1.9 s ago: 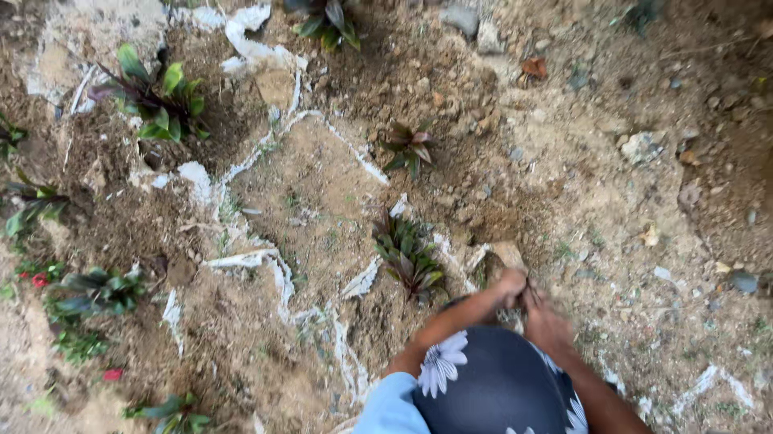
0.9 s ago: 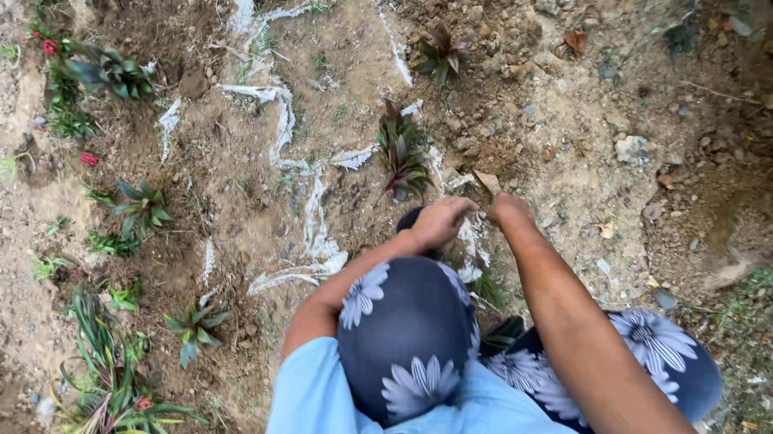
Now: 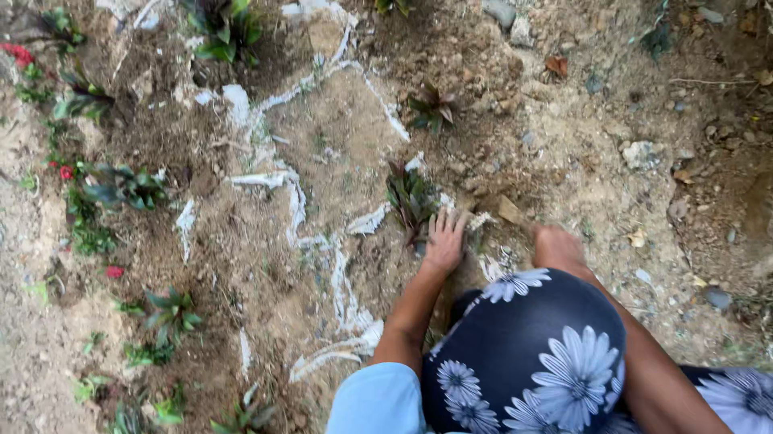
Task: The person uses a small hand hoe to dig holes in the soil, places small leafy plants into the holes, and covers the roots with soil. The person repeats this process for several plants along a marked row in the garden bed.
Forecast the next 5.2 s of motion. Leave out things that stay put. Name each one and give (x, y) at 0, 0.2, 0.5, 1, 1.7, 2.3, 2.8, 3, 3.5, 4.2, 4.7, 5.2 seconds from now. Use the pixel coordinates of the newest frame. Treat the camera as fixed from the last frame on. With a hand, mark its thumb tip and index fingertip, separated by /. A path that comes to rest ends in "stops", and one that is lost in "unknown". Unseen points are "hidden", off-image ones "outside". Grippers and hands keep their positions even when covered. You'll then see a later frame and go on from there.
soil-covered digging blade with wooden handle: (519, 219) (520, 227) (523, 227) (539, 243) (535, 249) (530, 246) (563, 283) (534, 254) (539, 278) (530, 250) (514, 238) (568, 277)
right hand: (547, 249)/(535, 233) (544, 253)/(534, 234) (529, 263)/(533, 236) (553, 283)/(551, 258) (544, 289)/(549, 269) (546, 270)/(544, 271) (571, 303)/(572, 294) (538, 277)/(539, 268) (567, 296)/(563, 292) (542, 266)/(542, 264) (534, 270)/(526, 262) (571, 297)/(575, 288)

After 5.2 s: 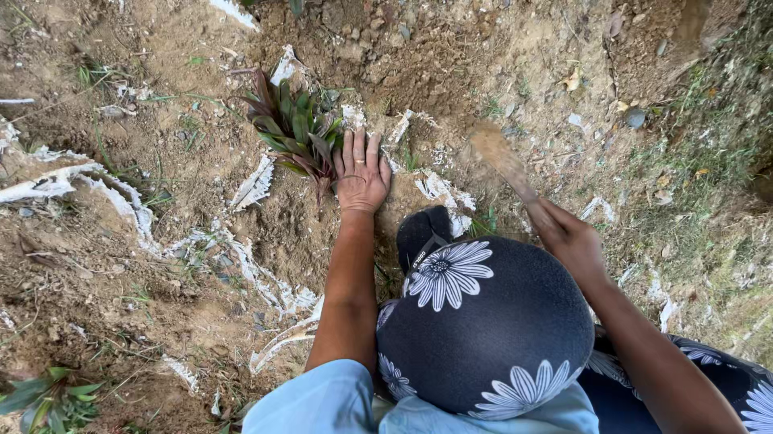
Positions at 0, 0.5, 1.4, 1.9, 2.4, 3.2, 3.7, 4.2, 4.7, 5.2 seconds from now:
soil-covered digging blade with wooden handle: (518, 181) (492, 173) (501, 120) (499, 170) (470, 137) (471, 142) (455, 149) (486, 174) (491, 165) (495, 142)
right hand: (525, 209)/(526, 190) (513, 211)/(511, 189) (541, 163)/(529, 144) (515, 206)/(522, 182) (477, 153)/(475, 128) (490, 195)/(488, 168) (473, 193)/(473, 157) (518, 231)/(519, 205) (524, 217)/(523, 189) (510, 210)/(517, 179)

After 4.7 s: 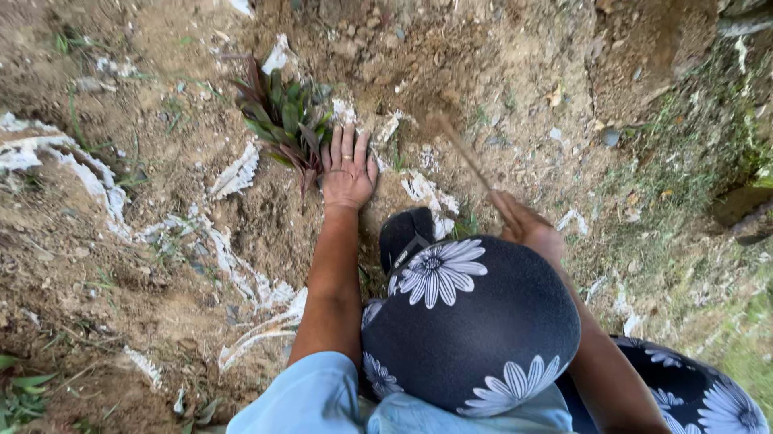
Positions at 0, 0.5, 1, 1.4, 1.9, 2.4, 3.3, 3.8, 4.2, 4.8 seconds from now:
soil-covered digging blade with wooden handle: (476, 169) (482, 146) (494, 170) (442, 153) (485, 174) (461, 149) (479, 149) (450, 123) (477, 140) (472, 144)
right hand: (504, 220)/(505, 194) (492, 213)/(501, 184) (520, 214)/(515, 189) (465, 196)/(461, 175) (506, 220)/(503, 190) (490, 192)/(490, 173) (526, 177)/(524, 165) (485, 151)/(478, 133) (511, 186)/(508, 173) (493, 197)/(497, 167)

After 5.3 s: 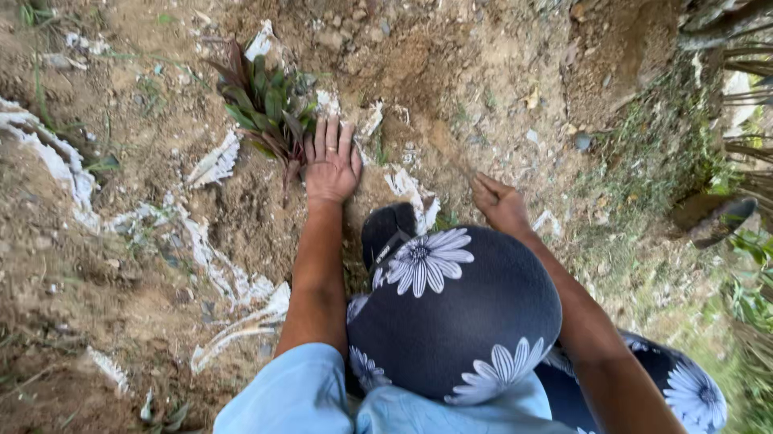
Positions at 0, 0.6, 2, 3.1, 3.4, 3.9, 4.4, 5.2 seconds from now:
soil-covered digging blade with wooden handle: (457, 157) (449, 151) (435, 145) (455, 155) (434, 139) (440, 102) (475, 172) (491, 162)
right hand: (475, 197)/(476, 179) (467, 199)/(472, 171) (450, 184)/(455, 162) (467, 192)/(471, 175) (447, 180)/(453, 163) (487, 132)/(465, 115) (492, 204)/(493, 188) (509, 209)/(506, 170)

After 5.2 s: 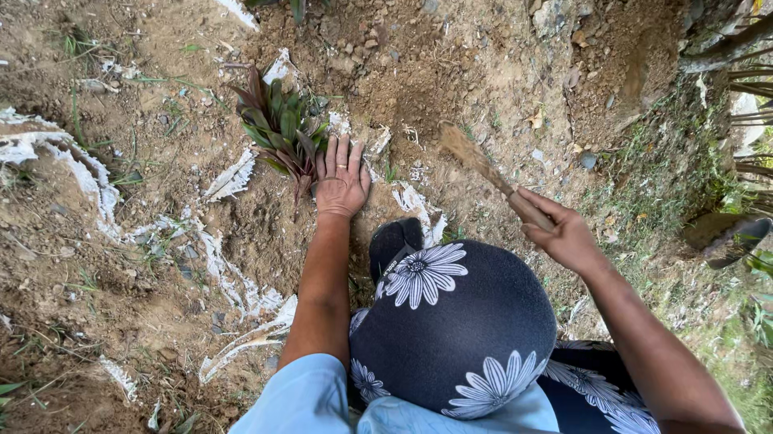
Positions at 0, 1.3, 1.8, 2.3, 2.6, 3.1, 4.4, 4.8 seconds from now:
soil-covered digging blade with wooden handle: (495, 178) (430, 153) (443, 113) (440, 128) (461, 140) (467, 166) (439, 188) (458, 150)
right hand: (515, 225)/(511, 186) (439, 207)/(444, 176) (468, 144)/(459, 132) (469, 155)/(460, 143) (494, 178)/(488, 156) (486, 200)/(484, 187) (460, 220)/(458, 199) (479, 185)/(476, 169)

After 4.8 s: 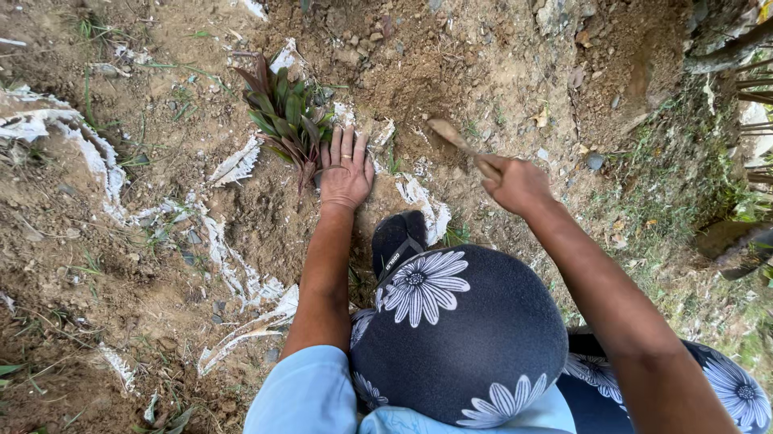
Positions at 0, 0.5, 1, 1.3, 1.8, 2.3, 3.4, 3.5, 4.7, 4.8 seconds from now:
soil-covered digging blade with wooden handle: (465, 147) (443, 159) (470, 154) (433, 158) (470, 174) (455, 162) (451, 158) (455, 171) (448, 171) (457, 187)
right hand: (485, 182)/(483, 166) (464, 192)/(460, 181) (488, 195)/(488, 170) (453, 197)/(454, 172) (484, 210)/(487, 189) (476, 196)/(474, 184) (460, 202)/(462, 179) (475, 215)/(473, 188) (460, 209)/(465, 185) (472, 223)/(476, 200)

